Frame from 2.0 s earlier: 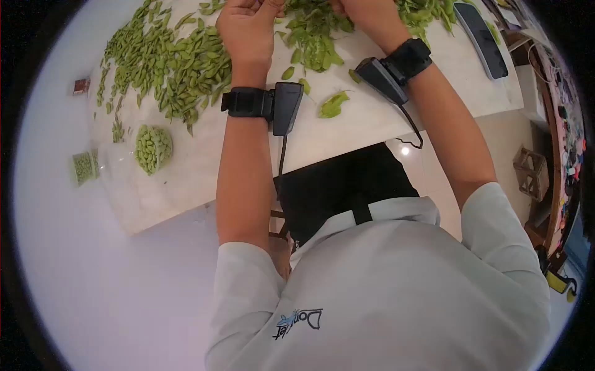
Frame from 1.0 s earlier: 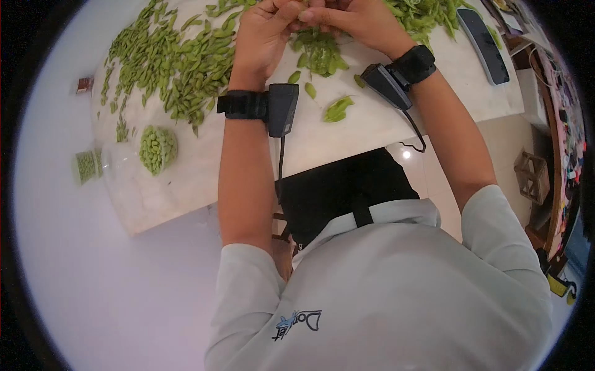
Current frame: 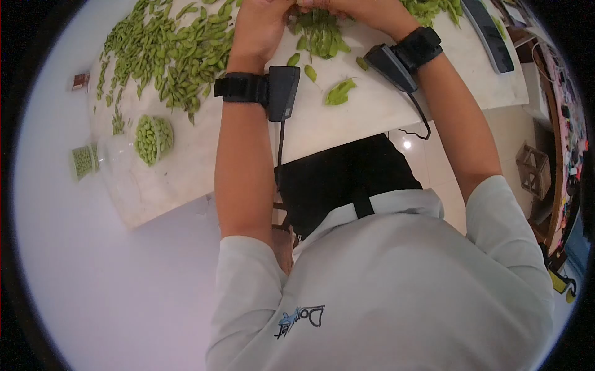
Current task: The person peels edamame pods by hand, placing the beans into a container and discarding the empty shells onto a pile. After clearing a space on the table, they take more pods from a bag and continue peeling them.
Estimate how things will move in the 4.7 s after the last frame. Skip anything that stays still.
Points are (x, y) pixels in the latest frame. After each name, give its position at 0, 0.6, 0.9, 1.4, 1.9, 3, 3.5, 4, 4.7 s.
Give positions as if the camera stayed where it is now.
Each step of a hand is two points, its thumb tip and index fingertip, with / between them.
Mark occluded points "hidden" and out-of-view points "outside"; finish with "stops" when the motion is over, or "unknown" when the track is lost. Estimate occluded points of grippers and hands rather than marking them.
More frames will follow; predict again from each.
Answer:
left hand: outside outside outside outside outside outside outside (138, 132)/(131, 127) (231, 24)/(228, 17)
right hand: outside outside outside outside outside outside outside outside/(313, 1) outside

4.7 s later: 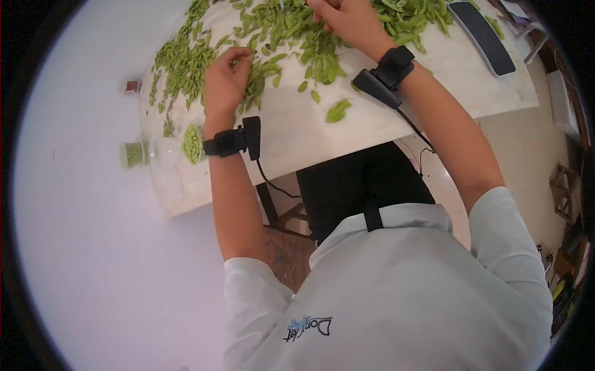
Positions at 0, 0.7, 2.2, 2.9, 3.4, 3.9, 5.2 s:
green edamame pod: (249, 58) (268, 55) hidden hidden hidden hidden hidden
left hand: (251, 60)/(250, 54) (271, 54)/(266, 49) (289, 23)/(293, 25) (284, 19)/(292, 23) (275, 19)/(285, 22) (288, 20)/(298, 21) (286, 20)/(294, 18)
right hand: outside/(311, 2) (308, 13)/(304, 16) (302, 18)/(311, 33) (295, 27)/(305, 32) (292, 31)/(301, 37) (298, 15)/(313, 29) (302, 12)/(300, 13)

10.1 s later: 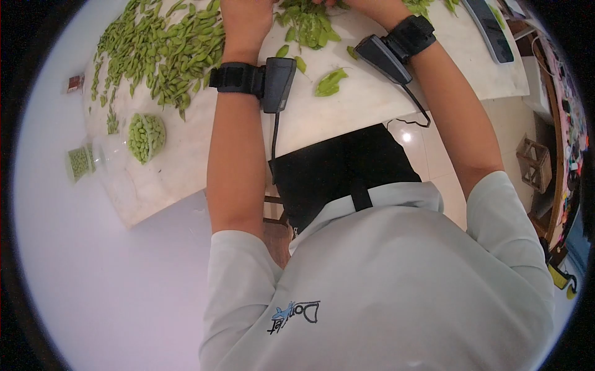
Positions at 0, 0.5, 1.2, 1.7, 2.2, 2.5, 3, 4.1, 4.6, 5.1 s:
left hand: outside outside outside outside outside outside (172, 30)/(183, 55) (130, 88)/(126, 91) outside outside

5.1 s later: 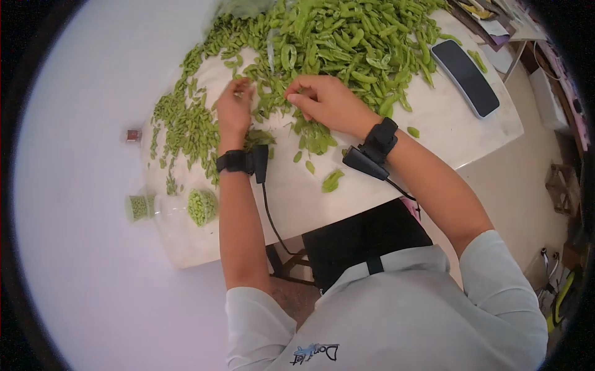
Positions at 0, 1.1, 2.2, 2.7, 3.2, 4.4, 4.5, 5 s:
left hand: (252, 86)/(249, 82) (283, 88)/(294, 93) unknown
right hand: (291, 100)/(292, 99) (290, 88)/(300, 102) unknown

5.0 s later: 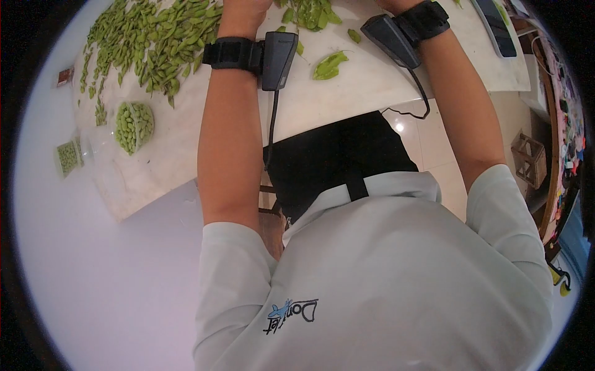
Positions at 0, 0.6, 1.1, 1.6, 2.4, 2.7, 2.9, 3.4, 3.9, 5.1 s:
green edamame pod: hidden hidden hidden hidden hidden hidden hidden (226, 11) (227, 6) outside
left hand: outside outside outside outside (103, 91)/(107, 92) (121, 100)/(115, 92) (126, 63)/(124, 54) outside (217, 10)/(214, 0) (291, 4)/outside
right hand: outside outside outside outside outside outside outside outside outside outside/(312, 3)

